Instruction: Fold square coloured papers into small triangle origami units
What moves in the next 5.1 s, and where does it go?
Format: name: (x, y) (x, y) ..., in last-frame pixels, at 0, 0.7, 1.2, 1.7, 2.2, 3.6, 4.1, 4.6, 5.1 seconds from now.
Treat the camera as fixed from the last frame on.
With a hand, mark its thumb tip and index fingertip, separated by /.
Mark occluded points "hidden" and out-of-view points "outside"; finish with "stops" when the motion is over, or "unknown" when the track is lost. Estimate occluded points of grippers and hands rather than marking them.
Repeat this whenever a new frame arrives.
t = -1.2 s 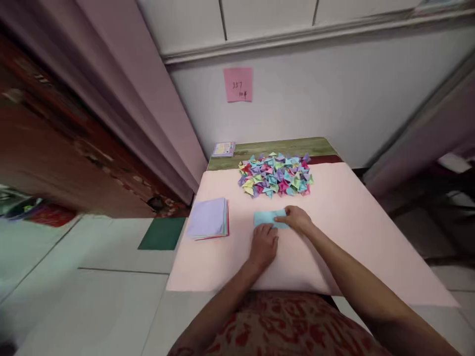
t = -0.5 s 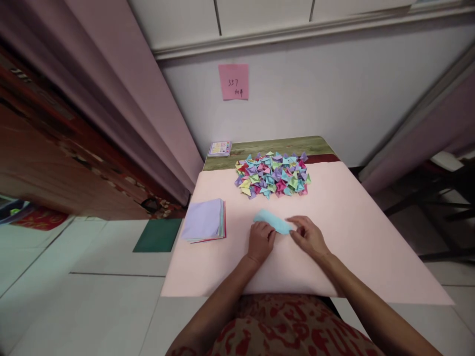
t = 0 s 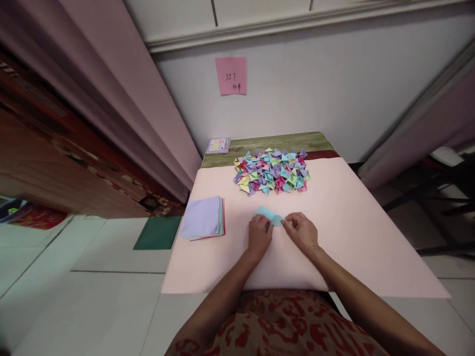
light blue origami paper: (269, 217) (267, 217) (273, 211) (276, 221) (280, 225) (274, 219) (274, 221) (272, 229) (273, 229)
left hand: (271, 226)/(272, 224) (272, 235)/(276, 227) (271, 230)/(266, 225) (275, 225)/(274, 223) (281, 226)/(281, 226) (265, 212)/(266, 214) (264, 212)/(266, 214) (265, 209)/(270, 213) (269, 209)/(273, 214)
right hand: (286, 222)/(287, 224) (280, 220)/(288, 227) (281, 218)/(284, 225) (294, 214)/(283, 216) (287, 217)/(286, 216) (291, 212)/(287, 207) (277, 215)/(278, 206) (277, 218)/(276, 218) (278, 220)/(273, 214)

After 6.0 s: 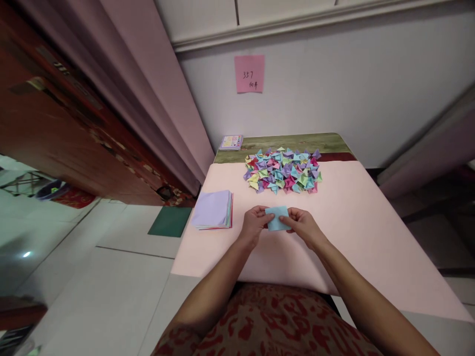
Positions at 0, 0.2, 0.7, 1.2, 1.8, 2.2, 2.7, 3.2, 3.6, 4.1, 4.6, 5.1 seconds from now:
left hand: (278, 215)/(271, 212) (278, 220)/(273, 220) (274, 219)/(267, 219) (265, 221)/(263, 215) (265, 225)/(263, 227) (268, 227)/(271, 226) (266, 230)/(269, 222) (265, 225)/(268, 223) (266, 236)/(272, 234) (270, 229)/(272, 232) (271, 231)/(269, 222) (270, 220)/(271, 223)
right hand: (278, 218)/(282, 220) (280, 219)/(281, 221) (281, 224)/(277, 219) (278, 231)/(276, 224) (279, 233)/(278, 223) (281, 231)/(279, 213) (281, 231)/(277, 218) (281, 231)/(275, 221) (281, 239)/(276, 233) (282, 225)/(284, 220) (280, 230)/(284, 230) (290, 224)/(281, 221)

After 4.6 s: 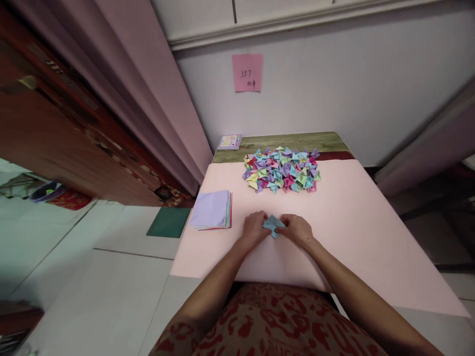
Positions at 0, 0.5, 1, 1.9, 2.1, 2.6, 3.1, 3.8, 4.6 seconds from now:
light blue origami paper: (273, 224) (278, 221) (275, 226) (272, 226) (273, 226) (275, 228) (275, 231) (280, 223) (287, 224)
left hand: (270, 230)/(268, 222) (269, 219)/(271, 222) (269, 233)/(269, 234) (275, 243)/(280, 231) (274, 244)/(280, 232) (273, 244)/(279, 235) (267, 235)/(266, 224) (282, 224)/(279, 228) (286, 221)/(284, 223)
right hand: (279, 229)/(283, 229) (289, 223)/(280, 220) (284, 231)/(283, 230) (280, 230)/(272, 223) (280, 226)/(274, 221) (276, 225)/(279, 224) (275, 225)/(281, 227) (285, 217)/(285, 220) (286, 216)/(284, 223)

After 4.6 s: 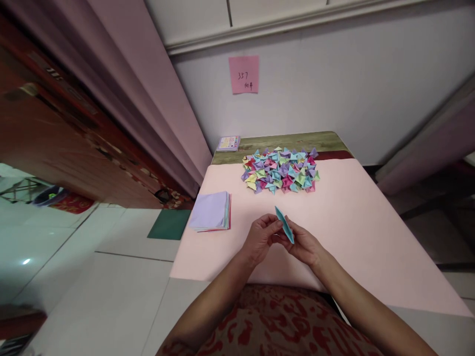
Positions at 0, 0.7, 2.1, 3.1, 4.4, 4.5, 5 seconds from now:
light blue origami paper: (285, 225) (273, 216) (279, 221) (276, 233) (275, 234) (276, 235) (276, 224)
left hand: (284, 222)/(282, 224) (273, 220)/(274, 223) (270, 224)/(279, 215) (272, 238)/(274, 238) (273, 235)/(273, 227) (273, 236)/(274, 227) (273, 232)/(278, 230)
right hand: (284, 217)/(282, 224) (280, 227)/(281, 218) (287, 222)/(281, 219) (282, 237)/(280, 236) (280, 236)/(282, 232) (280, 236)/(280, 234) (285, 229)/(281, 230)

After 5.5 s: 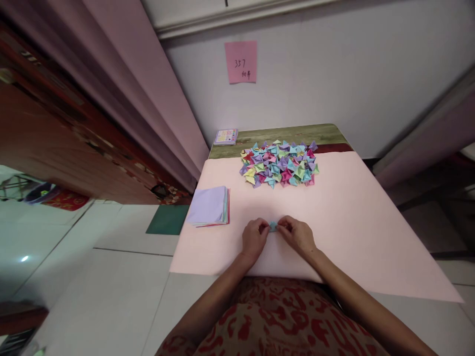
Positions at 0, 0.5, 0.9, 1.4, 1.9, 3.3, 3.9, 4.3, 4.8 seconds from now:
light blue origami paper: (273, 226) (271, 226) (271, 228) (270, 230) (273, 224) (276, 220) (278, 221) (281, 216) (277, 217)
left hand: (268, 227)/(269, 228) (267, 228)/(269, 229) (265, 231)/(269, 230) (266, 234)/(268, 229) (271, 223)/(267, 227) (277, 219)/(276, 227) (281, 220)/(276, 219) (278, 217)/(281, 217) (280, 221)/(282, 214)
right hand: (280, 226)/(279, 226) (276, 226)/(278, 224) (275, 230)/(277, 228) (274, 232)/(275, 229) (271, 225)/(275, 227) (281, 215)/(279, 220) (280, 220)/(281, 218) (286, 216)/(283, 217) (283, 220)/(278, 213)

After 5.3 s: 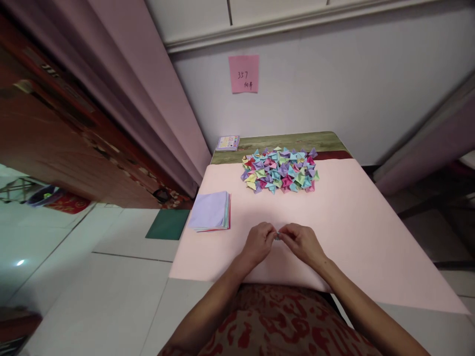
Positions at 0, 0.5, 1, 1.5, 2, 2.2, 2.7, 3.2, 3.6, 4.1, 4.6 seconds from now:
light blue origami paper: (278, 235) (271, 237) (272, 237) (273, 238) (274, 237) (275, 235) (282, 222) hidden hidden hidden hidden
left hand: (277, 235)/(277, 241) (257, 217)/(259, 225) (264, 229)/(263, 226) (269, 230)/(271, 232) (267, 231)/(270, 232) (267, 231)/(269, 230) (271, 226)/(267, 219) (262, 230)/(262, 229) (230, 218)/(231, 217) (221, 224)/(217, 219) (211, 216)/(214, 215)
right hand: (280, 236)/(280, 239) (300, 214)/(297, 229) (281, 236)/(285, 238) (278, 244)/(279, 244) (278, 244)/(278, 244) (278, 244)/(277, 244) (289, 228)/(287, 228) (303, 191)/(301, 192) (300, 220)/(298, 221) stops

